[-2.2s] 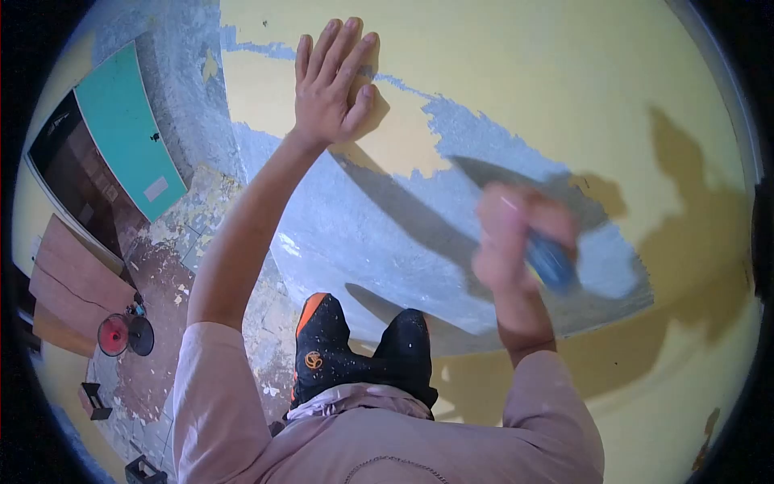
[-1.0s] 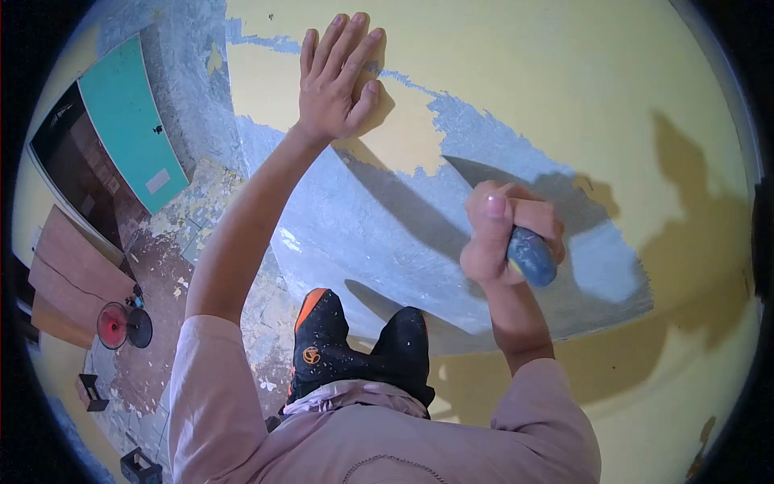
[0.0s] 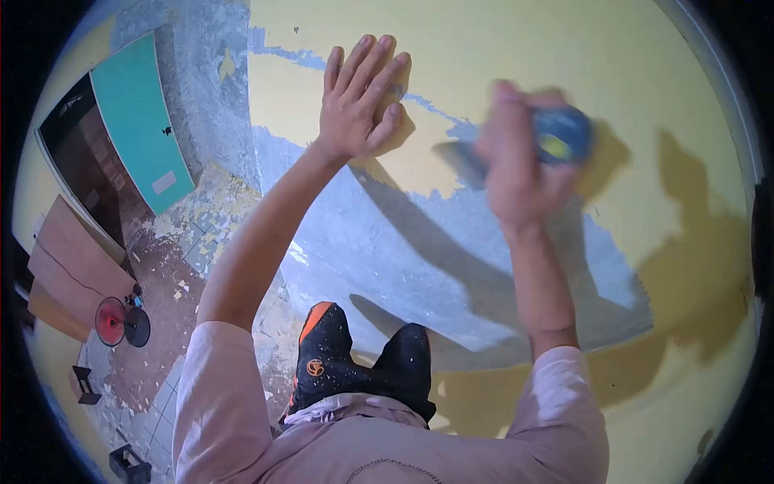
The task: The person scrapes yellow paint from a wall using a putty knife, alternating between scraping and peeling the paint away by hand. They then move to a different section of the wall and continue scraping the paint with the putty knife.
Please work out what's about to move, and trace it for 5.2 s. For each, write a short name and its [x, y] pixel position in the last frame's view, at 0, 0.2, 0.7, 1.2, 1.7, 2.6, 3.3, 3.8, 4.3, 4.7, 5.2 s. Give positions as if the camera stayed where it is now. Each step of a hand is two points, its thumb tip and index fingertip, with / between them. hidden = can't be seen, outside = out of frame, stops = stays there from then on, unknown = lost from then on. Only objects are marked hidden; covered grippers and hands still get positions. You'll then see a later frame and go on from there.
putty knife with blue-gray and yellow handle: [547, 138] [582, 145] [557, 160] [541, 137] [566, 136] [622, 176] [541, 186] [528, 285] [494, 394] [479, 361] [468, 377]
left hand: [395, 100]/[402, 52] [394, 102]/[403, 55] [388, 102]/[402, 56] [379, 99]/[399, 57] unknown
right hand: [529, 95]/[509, 122] [565, 137]/[546, 138] [614, 139]/[588, 153] [518, 95]/[506, 112] [559, 64]/[551, 115] [567, 111]/[544, 137] [519, 144]/[520, 176] [505, 243]/[518, 260] [483, 377]/[484, 390] [467, 345]/[471, 362] [452, 364]/[455, 379]

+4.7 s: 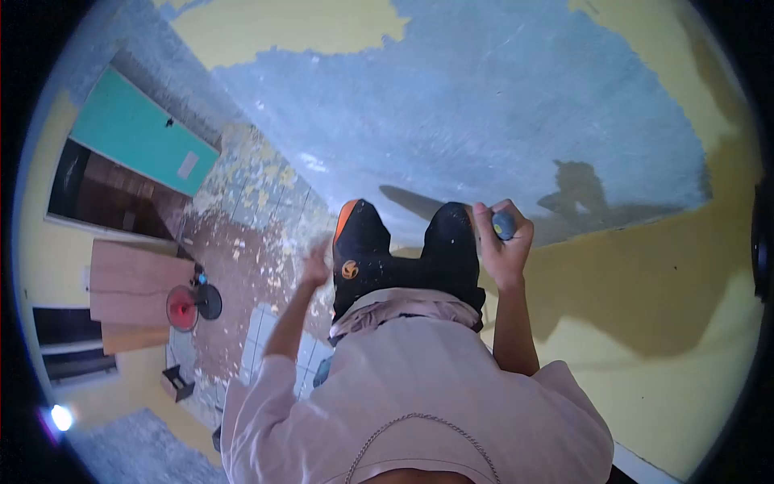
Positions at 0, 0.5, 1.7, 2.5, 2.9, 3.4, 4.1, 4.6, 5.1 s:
putty knife with blue-gray and yellow handle: [503, 225] [497, 249] [481, 268] [549, 210] [471, 203] [511, 247] hidden outside outside
left hand: [332, 266]/[329, 255] [351, 249]/[347, 236] [448, 262]/[449, 256] [546, 203]/[573, 166] [469, 166]/[483, 159] [490, 197]/[502, 207] outside [308, 6]/outside [307, 10]/outside
right hand: [483, 206]/[494, 228] [474, 234]/[482, 253] [524, 279]/[504, 273] [526, 237]/[556, 211] [458, 254]/[485, 211] [481, 250]/[499, 235] unknown

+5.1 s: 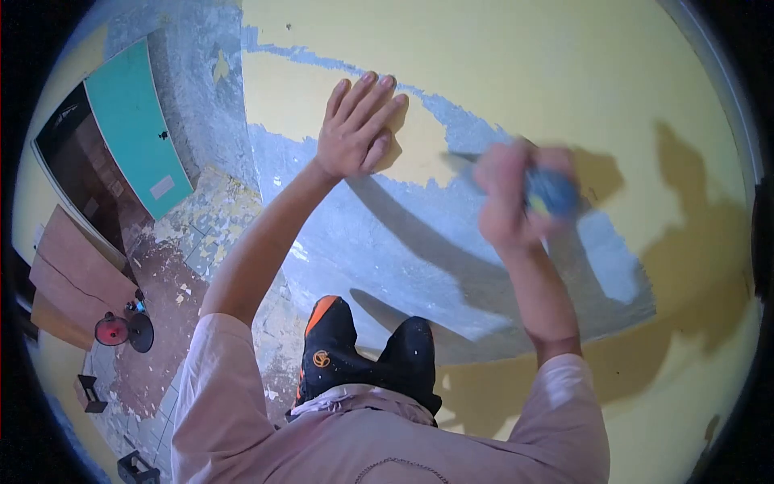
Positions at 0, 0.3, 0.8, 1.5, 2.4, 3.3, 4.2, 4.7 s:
putty knife with blue-gray and yellow handle: [539, 189] [537, 211] [537, 240] [563, 296] [546, 293] [559, 233] [510, 173] [510, 157]
right hand: [494, 159]/[515, 183] [494, 179]/[522, 193] [525, 255]/[539, 243] [551, 277]/[549, 285] [510, 276]/[529, 268] [532, 193]/[528, 200] [545, 157]/[473, 134] [576, 179]/[495, 132]

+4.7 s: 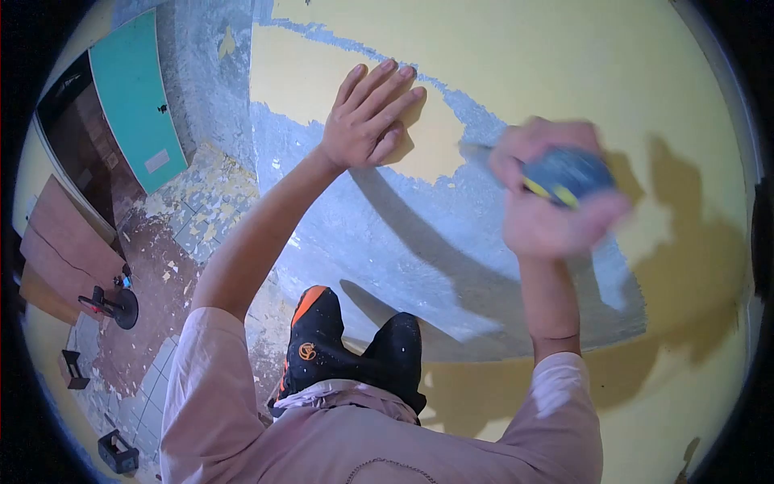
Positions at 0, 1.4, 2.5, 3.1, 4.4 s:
putty knife with blue-gray and yellow handle: [551, 173] [544, 183] [518, 179] [590, 280] [579, 260]
right hand: [625, 211]/[530, 141] [643, 319]/[552, 174] [595, 231]/[495, 159] [621, 356]/[565, 214] [645, 303]/[551, 182]

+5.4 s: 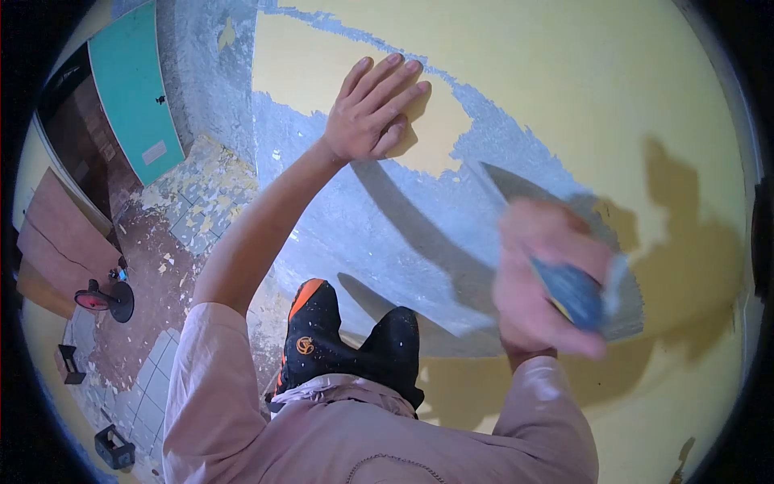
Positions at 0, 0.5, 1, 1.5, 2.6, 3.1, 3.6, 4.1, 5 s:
putty knife with blue-gray and yellow handle: [554, 280] [545, 259] [551, 267] [489, 231] [513, 249] [510, 272] [488, 312] [480, 295] [532, 321]
right hand: [545, 370]/[522, 241] [540, 308]/[502, 202] [570, 339]/[523, 222] [510, 290]/[469, 197] [511, 277]/[475, 198] [479, 255]/[483, 224] [481, 327]/[468, 260] [459, 288]/[460, 256] [482, 293]/[495, 282]

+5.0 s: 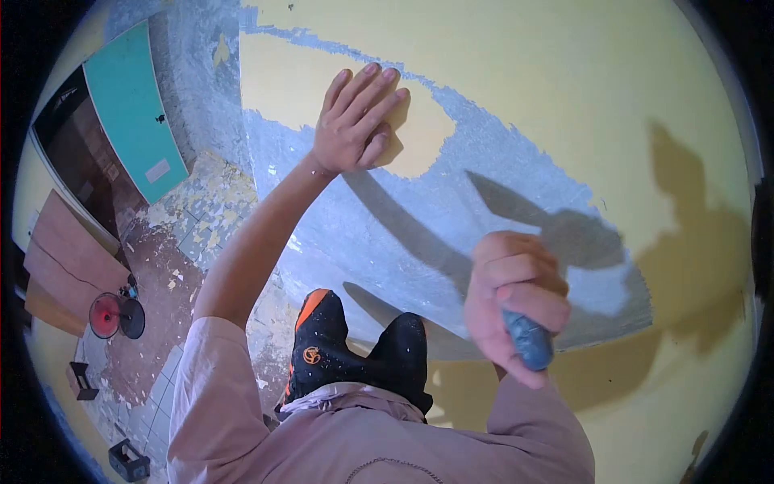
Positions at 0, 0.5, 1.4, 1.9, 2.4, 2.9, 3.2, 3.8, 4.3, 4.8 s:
putty knife with blue-gray and yellow handle: [520, 329] [451, 292] [461, 359] [405, 404] [404, 361] [423, 362] [427, 323] [421, 315] [422, 277] [404, 260]
left hand: [380, 125]/[400, 88] [378, 127]/[397, 90] [267, 334]/[250, 323] [401, 402]/[420, 383] [388, 355]/[386, 348] [413, 355]/[416, 348] [406, 292]/[387, 267] [408, 264]/[418, 277] [406, 217]/[422, 241] [391, 211]/[405, 235]
right hand: [466, 302]/[478, 290] [451, 311]/[434, 276] [457, 363]/[448, 361] [390, 413]/[403, 409] [432, 377]/[435, 364] [434, 380]/[435, 362] [433, 353]/[435, 328] [436, 341]/[425, 313] [438, 292]/[423, 276] [425, 289]/[411, 274]

